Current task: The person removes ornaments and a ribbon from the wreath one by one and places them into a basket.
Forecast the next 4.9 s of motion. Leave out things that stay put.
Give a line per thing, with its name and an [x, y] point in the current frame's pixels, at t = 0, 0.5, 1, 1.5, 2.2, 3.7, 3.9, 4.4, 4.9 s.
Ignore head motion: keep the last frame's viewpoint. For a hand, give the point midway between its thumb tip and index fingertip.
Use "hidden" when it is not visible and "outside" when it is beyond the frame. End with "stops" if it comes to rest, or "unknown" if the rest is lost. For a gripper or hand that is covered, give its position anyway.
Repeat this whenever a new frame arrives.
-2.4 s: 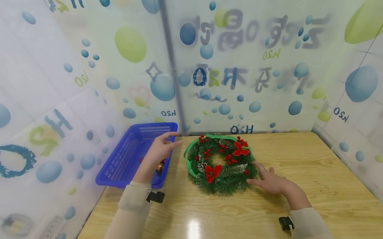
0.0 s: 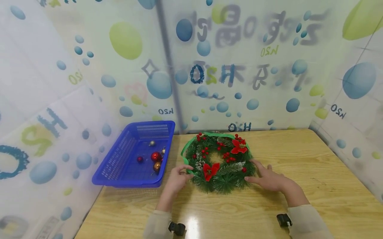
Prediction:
green ribbon: [206, 134] [206, 134] [205, 134] [205, 135] [205, 135] [186, 129] [184, 128] [178, 131] [176, 140]
left hand: [190, 173] [189, 172] [186, 163] [182, 156] [178, 152] [143, 114] [140, 113] [121, 118] [125, 133]

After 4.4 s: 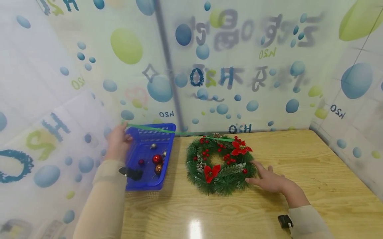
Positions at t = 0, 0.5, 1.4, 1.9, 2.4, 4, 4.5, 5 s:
green ribbon: [178, 133] [176, 142] [188, 143] [179, 143] [177, 143] [148, 135] [139, 147] [130, 159]
left hand: [123, 121] [126, 136] [188, 130] [198, 139] [195, 139] [139, 123] unknown

